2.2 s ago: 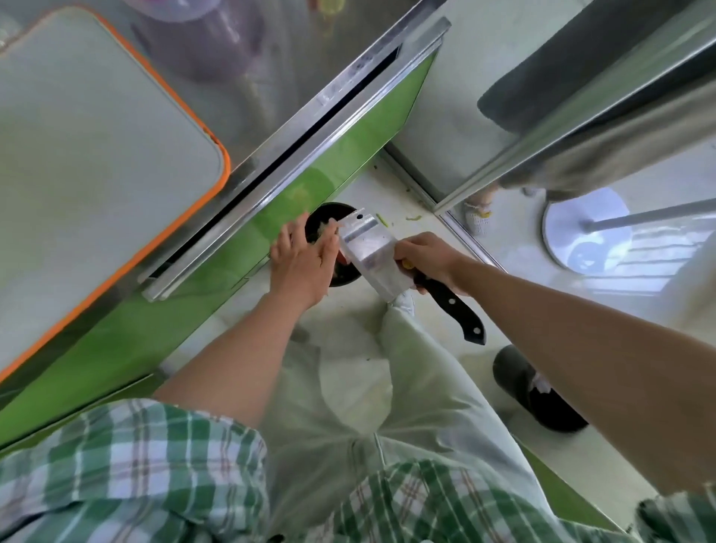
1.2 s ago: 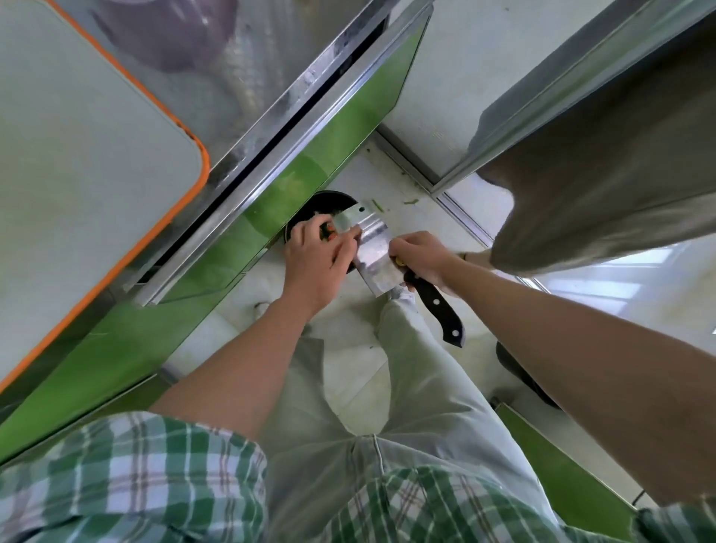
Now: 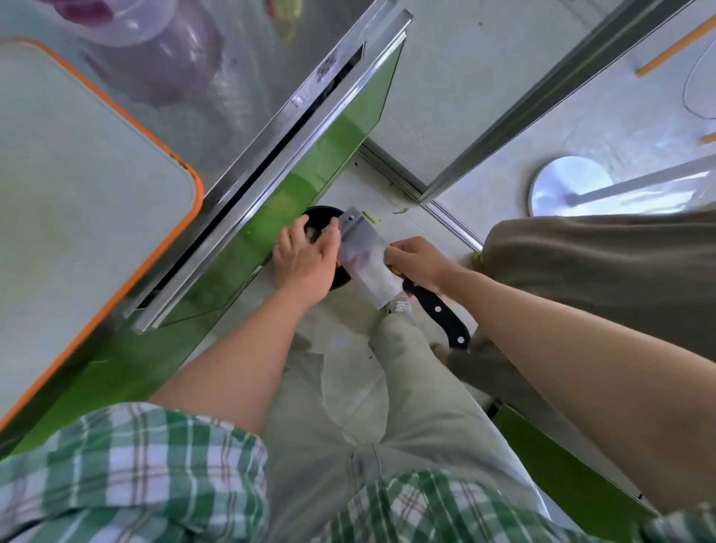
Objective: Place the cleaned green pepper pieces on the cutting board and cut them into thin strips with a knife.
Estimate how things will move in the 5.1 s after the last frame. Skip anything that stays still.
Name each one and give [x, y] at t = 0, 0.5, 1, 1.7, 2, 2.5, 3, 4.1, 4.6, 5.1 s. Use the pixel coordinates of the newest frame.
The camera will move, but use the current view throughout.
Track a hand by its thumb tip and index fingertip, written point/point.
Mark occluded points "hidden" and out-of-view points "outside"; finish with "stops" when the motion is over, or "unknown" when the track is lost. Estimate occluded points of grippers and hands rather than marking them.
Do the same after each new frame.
steel cleaver with black handle: [370, 260] [353, 248] [344, 252] [354, 233] [336, 260] [324, 260] [297, 263] [296, 261] [299, 246] [319, 228]
left hand: [334, 224]/[319, 215] [273, 222]/[314, 234] [262, 235]/[308, 240] [303, 222]/[335, 247] [328, 248]/[333, 257] [304, 248]/[309, 267] [278, 261]/[286, 271] [283, 245]/[287, 256] [286, 232]/[285, 244] [303, 227]/[299, 244]
right hand: [387, 258]/[396, 266] [379, 252]/[390, 261] [370, 254]/[383, 262] [372, 241]/[373, 253] [345, 266]/[353, 260] [356, 198]/[333, 206] [316, 242]/[326, 228] [373, 187]/[335, 219] [376, 169]/[340, 204] [397, 161]/[358, 197]

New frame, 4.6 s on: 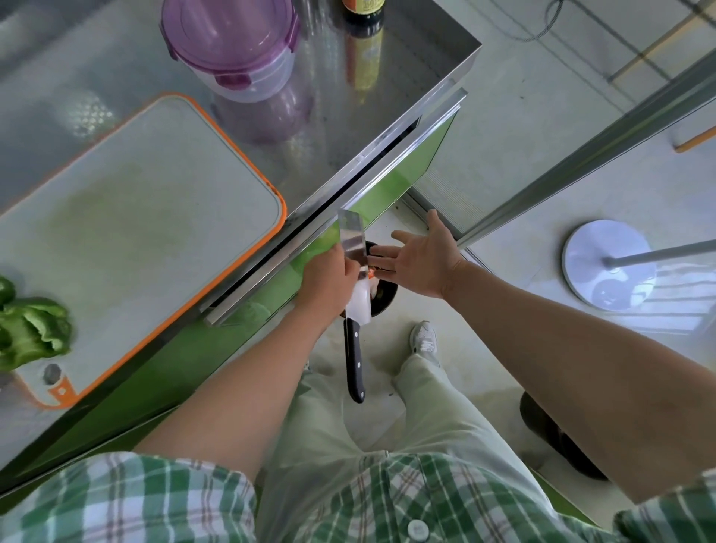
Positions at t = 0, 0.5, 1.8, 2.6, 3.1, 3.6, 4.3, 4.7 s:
steel cleaver with black handle: [356, 266] [378, 251] [347, 256] [199, 189] [21, 249] [24, 253] [26, 196] [98, 126]
green pepper piece: hidden hidden hidden outside outside outside outside [86, 206]
left hand: [346, 254]/[345, 264] [365, 249]/[360, 263] [338, 248]/[338, 258] [203, 193]/[215, 210] outside [29, 327]/[14, 332] [1, 265]/[6, 274] [104, 233]/[108, 198]
right hand: [428, 210]/[391, 237] [447, 205]/[407, 233] [440, 206]/[412, 234] [267, 262]/[256, 211] [93, 242]/[110, 266] [80, 267]/[85, 271] [88, 215]/[93, 217] [162, 148]/[159, 150]

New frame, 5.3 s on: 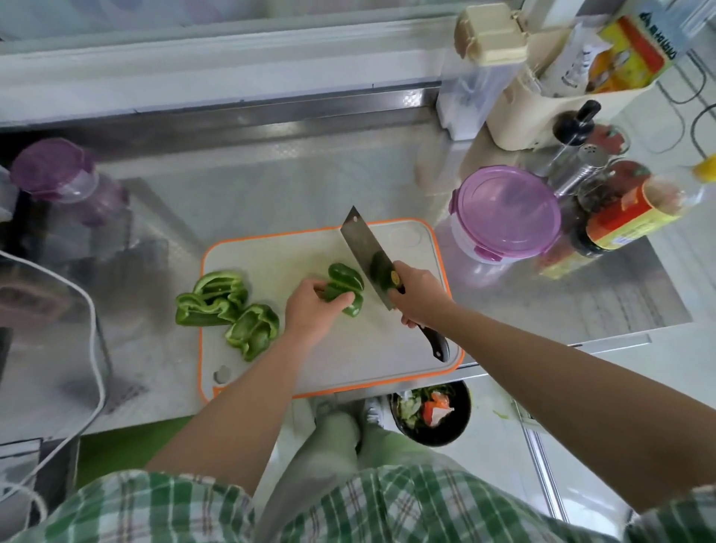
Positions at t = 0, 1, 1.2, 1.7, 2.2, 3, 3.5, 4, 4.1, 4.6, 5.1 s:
steel cleaver with black handle: [370, 256] [377, 253] [380, 259] [378, 247] [372, 254] [346, 261] [333, 256] [338, 232] [364, 214] [398, 251] [377, 250]
green pepper piece: [343, 289] [355, 286] [354, 288] [353, 288] [354, 292] [345, 288] [344, 282] [349, 275] [349, 275] [358, 266] [359, 271]
left hand: [351, 295]/[332, 289] [333, 277]/[345, 254] [337, 277]/[346, 255] [363, 305]/[339, 269] [349, 293]/[348, 278] [347, 286]/[340, 291] [349, 291]/[342, 293] [313, 282]/[300, 283] [314, 277]/[296, 261] [368, 272]/[346, 265] [360, 271]/[356, 269]
right hand: [396, 286]/[393, 285] [400, 285]/[399, 284] [401, 291]/[398, 289] [399, 281]/[400, 284] [400, 286]/[398, 289] [369, 294]/[372, 292] [368, 294]/[362, 285] [363, 269]/[365, 267] [381, 255]/[384, 255] [416, 283]/[417, 286] [401, 285]/[404, 284]

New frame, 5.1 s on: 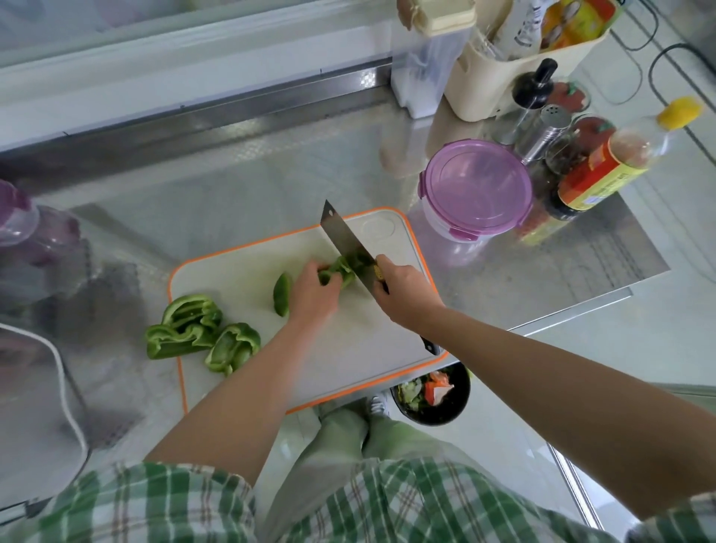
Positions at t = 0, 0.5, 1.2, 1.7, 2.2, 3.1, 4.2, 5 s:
steel cleaver with black handle: [350, 247] [344, 250] [333, 255] [332, 240] [330, 249] stops
green pepper piece: [335, 273] [331, 281] [334, 282] [331, 284] stops
left hand: [336, 271]/[332, 270] [339, 275]/[326, 283] [335, 281]/[320, 280] [334, 280]/[322, 279] [332, 282]/[325, 280] [327, 277]/[324, 279] [324, 278]/[316, 280] [322, 279]/[313, 282]
right hand: [380, 280]/[383, 279] [378, 281]/[381, 280] [371, 288]/[369, 285] [369, 276]/[370, 272] [362, 287]/[363, 284] [366, 286]/[360, 284] [363, 288]/[363, 286] [360, 284]/[360, 283]

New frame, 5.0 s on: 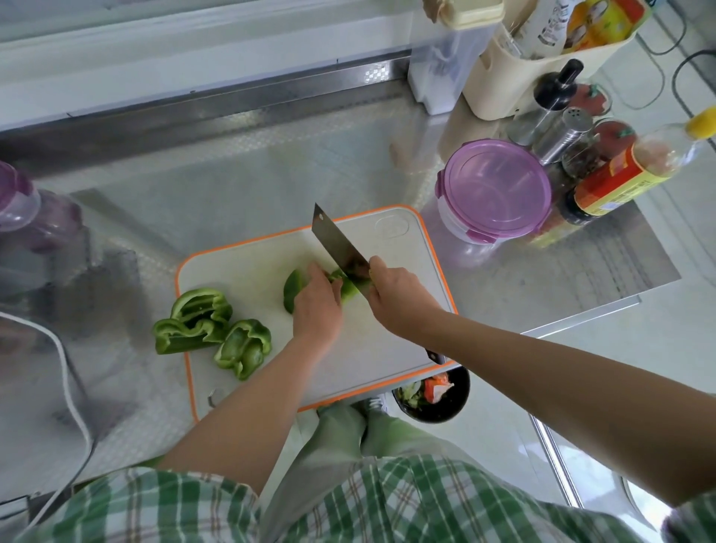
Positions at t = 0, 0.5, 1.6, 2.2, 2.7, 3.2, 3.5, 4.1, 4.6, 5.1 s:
steel cleaver with black handle: [342, 249] [330, 247] [325, 251] [344, 255] [344, 258] [340, 239] [339, 255] [329, 250] [340, 252] [335, 245]
green pepper piece: [343, 286] [344, 290] [342, 288] [342, 289] [345, 295] [341, 292] [342, 292] [343, 294] [354, 296] [350, 298]
left hand: [335, 276]/[325, 279] [333, 278]/[327, 283] [330, 278]/[326, 282] [328, 281]/[326, 285] [326, 282]/[325, 285] [328, 283]/[323, 283] [327, 283]/[324, 287] [327, 285]/[327, 287] [340, 287]/[337, 284] [336, 292]/[336, 292]
right hand: [375, 284]/[376, 283] [369, 287]/[363, 280] [366, 287]/[358, 274] [379, 285]/[382, 282] [376, 297]/[377, 295] [371, 275]/[376, 273] [374, 287]/[376, 286] [366, 293]/[363, 285] [379, 292]/[375, 287] [370, 284]/[366, 279]

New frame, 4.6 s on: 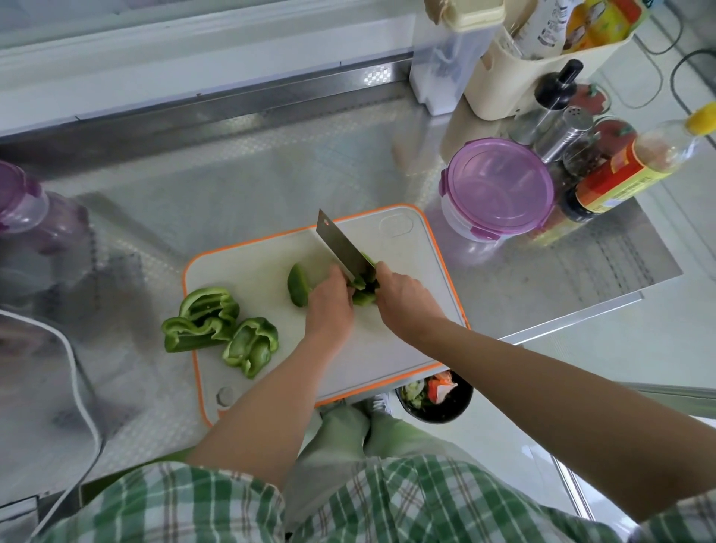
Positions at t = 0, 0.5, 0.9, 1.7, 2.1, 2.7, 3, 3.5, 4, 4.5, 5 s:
steel cleaver with black handle: [346, 250] [341, 243] [346, 244] [372, 246] [371, 249] [360, 241] [368, 227] [368, 252] [353, 237] [367, 248] [353, 248]
green pepper piece: [360, 293] [356, 295] [337, 285] [368, 283] [369, 286] [369, 288] [367, 286] [367, 288] stops
left hand: [346, 285]/[343, 283] [342, 290]/[342, 290] [321, 280]/[320, 278] [357, 278]/[358, 278] [359, 279]/[357, 281] [355, 284]/[356, 282] stops
right hand: [385, 290]/[381, 284] [376, 281]/[372, 276] [380, 279]/[380, 272] [406, 278]/[407, 274] [404, 285]/[408, 284] [394, 285]/[396, 281] [394, 268]/[395, 259] [404, 290]/[405, 290] [385, 281]/[384, 278] [395, 284]/[399, 286] [387, 291]/[382, 281]

